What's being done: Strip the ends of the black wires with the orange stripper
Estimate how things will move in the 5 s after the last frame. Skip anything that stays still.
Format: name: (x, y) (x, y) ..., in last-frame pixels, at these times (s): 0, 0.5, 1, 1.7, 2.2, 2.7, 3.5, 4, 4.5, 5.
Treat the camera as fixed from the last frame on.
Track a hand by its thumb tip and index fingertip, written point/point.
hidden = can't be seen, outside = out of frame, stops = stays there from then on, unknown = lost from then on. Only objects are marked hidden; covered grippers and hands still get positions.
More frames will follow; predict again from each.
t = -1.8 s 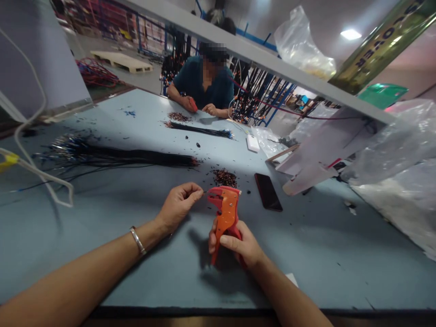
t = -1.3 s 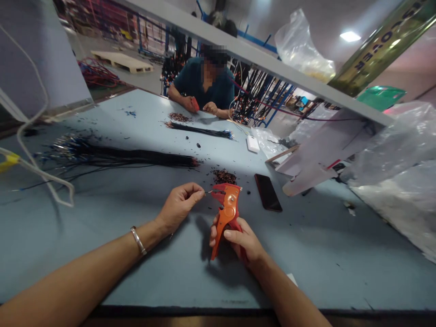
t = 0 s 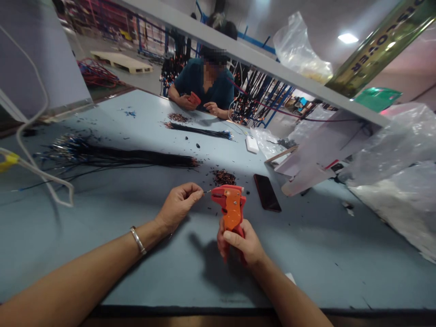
orange and red wire stripper: (232, 213) (227, 214) (226, 216) (230, 212) (215, 215) (217, 213) (221, 202) (222, 202) (238, 198) (241, 209)
thin black wire: (204, 192) (205, 193) (205, 193) (205, 192) hidden hidden (206, 198) (186, 232) (201, 191) (195, 185)
left hand: (204, 191)/(202, 197) (206, 192)/(203, 198) (206, 193)/(204, 199) (206, 193)/(204, 197) (214, 204)/(212, 206) (214, 208)/(209, 210) (218, 199)/(213, 203) (218, 198)/(216, 201) (206, 191)/(205, 195) (198, 187)/(198, 189)
right hand: (224, 233)/(223, 238) (224, 233)/(215, 224) (225, 237)/(214, 226) (226, 232)/(220, 221) (218, 225)/(215, 207) (220, 221)/(219, 203) (224, 212)/(222, 207) (221, 208)/(223, 207) (240, 207)/(227, 204) (238, 223)/(235, 212)

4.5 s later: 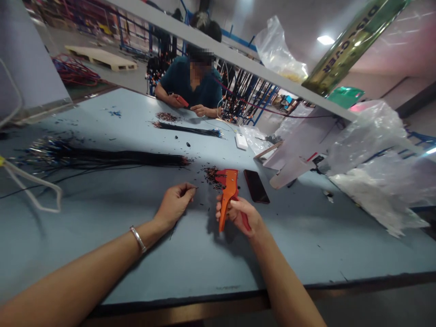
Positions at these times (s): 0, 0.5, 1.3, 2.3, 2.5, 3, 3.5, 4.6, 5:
orange and red wire stripper: (229, 193) (233, 203) (242, 221) (238, 198) (244, 189) (239, 185) (235, 197) (223, 204) (220, 205)
left hand: (198, 189)/(197, 192) (190, 185)/(190, 187) (190, 184)/(190, 187) (195, 188)/(196, 191) (196, 188)/(197, 191) (194, 188)/(196, 189) (191, 185)/(190, 193) (193, 187)/(194, 192) (196, 189)/(198, 193)
right hand: (231, 201)/(219, 199) (230, 217)/(227, 207) (248, 231)/(243, 213) (239, 207)/(227, 192) (251, 204)/(238, 180) (231, 216)/(223, 185) (226, 213)/(223, 200) (224, 230)/(211, 221) (221, 237)/(208, 225)

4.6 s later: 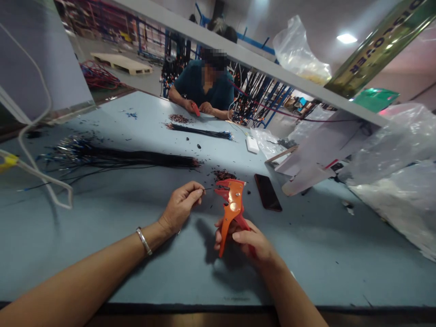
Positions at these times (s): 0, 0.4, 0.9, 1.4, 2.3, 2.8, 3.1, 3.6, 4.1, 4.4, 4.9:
orange and red wire stripper: (233, 209) (231, 211) (229, 213) (232, 214) (229, 213) (229, 213) (228, 210) (235, 207) (220, 216) (219, 208) (218, 205)
left hand: (203, 190)/(204, 195) (206, 192)/(208, 196) (207, 193)/(208, 199) (208, 194)/(210, 199) (208, 194)/(209, 199) (208, 194)/(209, 199) (208, 193)/(208, 199) (202, 187)/(201, 194) (212, 199)/(210, 199) (217, 203)/(218, 199) (217, 207)/(217, 203)
right hand: (234, 237)/(220, 226) (231, 244)/(217, 230) (229, 245)/(216, 232) (227, 238)/(224, 243) (223, 234)/(224, 240) (221, 229)/(227, 241) (222, 227)/(225, 237) (232, 225)/(226, 223) (227, 225)/(226, 206) (225, 217)/(226, 201) (222, 216)/(224, 205)

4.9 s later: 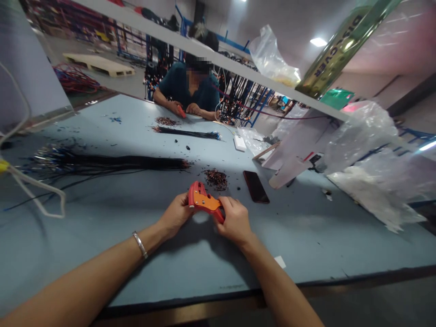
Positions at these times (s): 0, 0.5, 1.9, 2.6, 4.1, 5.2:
orange and red wire stripper: (210, 203) (211, 203) (230, 197) (220, 208) stops
left hand: (208, 204)/(209, 201) (207, 200)/(206, 202) (199, 188)/(199, 189) (198, 190)/(199, 192) (201, 192)/(201, 197) (201, 193)/(202, 196)
right hand: (215, 213)/(216, 203) (216, 214)/(217, 209) (232, 215)/(220, 209) (225, 229)/(210, 225) (220, 227)/(216, 233) (214, 224)/(221, 235)

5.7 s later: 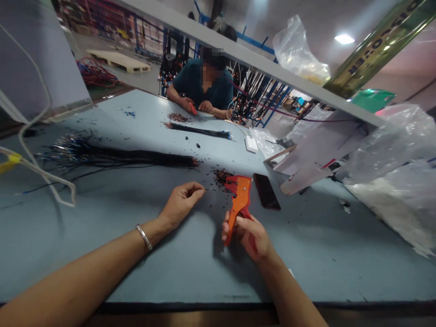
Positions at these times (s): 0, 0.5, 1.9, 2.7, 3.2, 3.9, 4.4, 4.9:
orange and red wire stripper: (239, 203) (232, 207) (220, 205) (240, 201) (235, 206) (234, 207) (230, 211) (230, 211)
thin black wire: (204, 189) (208, 191) (205, 198) (208, 191) (207, 191) (206, 188) (209, 190) (209, 191)
left hand: (205, 190)/(205, 194) (210, 192)/(209, 196) (219, 200)/(214, 204) (210, 192)/(209, 196) (208, 189)/(213, 190) (207, 189)/(206, 191) (210, 191)/(210, 195) (211, 192)/(209, 197)
right hand: (237, 218)/(229, 218) (223, 225)/(222, 220) (225, 215)/(225, 215) (237, 221)/(227, 214) (233, 226)/(223, 221) (234, 229)/(222, 223) (231, 236)/(218, 230) (230, 234)/(219, 232)

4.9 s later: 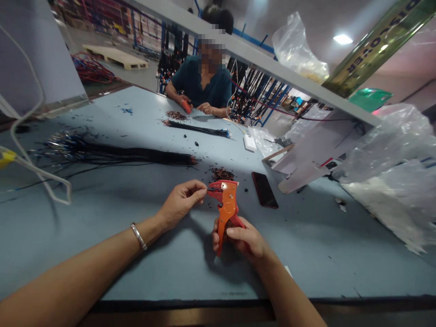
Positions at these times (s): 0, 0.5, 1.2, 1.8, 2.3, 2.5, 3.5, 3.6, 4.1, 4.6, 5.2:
orange and red wire stripper: (228, 209) (229, 210) (227, 210) (227, 208) (227, 208) (227, 208) (241, 200) (249, 197) (242, 201) (243, 199) (239, 201)
thin black wire: (207, 189) (207, 189) (206, 189) (205, 189) (205, 189) (205, 189) (206, 189) (210, 193) (218, 208) (221, 206) (222, 208)
left hand: (209, 191)/(207, 195) (208, 190)/(207, 195) (209, 189)/(208, 193) (207, 189)/(208, 193) (208, 189)/(206, 194) (208, 190)/(207, 194) (206, 189)/(205, 192) (210, 194)/(208, 198) (216, 208)/(216, 214) (218, 205)/(219, 207) (220, 206)/(221, 213)
right hand: (227, 232)/(216, 230) (222, 229)/(219, 232) (219, 227)/(221, 234) (218, 224)/(223, 233) (220, 224)/(224, 233) (220, 224)/(224, 234) (231, 223)/(225, 215) (233, 218)/(232, 207) (226, 217)/(226, 206) (227, 215)/(227, 207) (232, 229)/(221, 211)

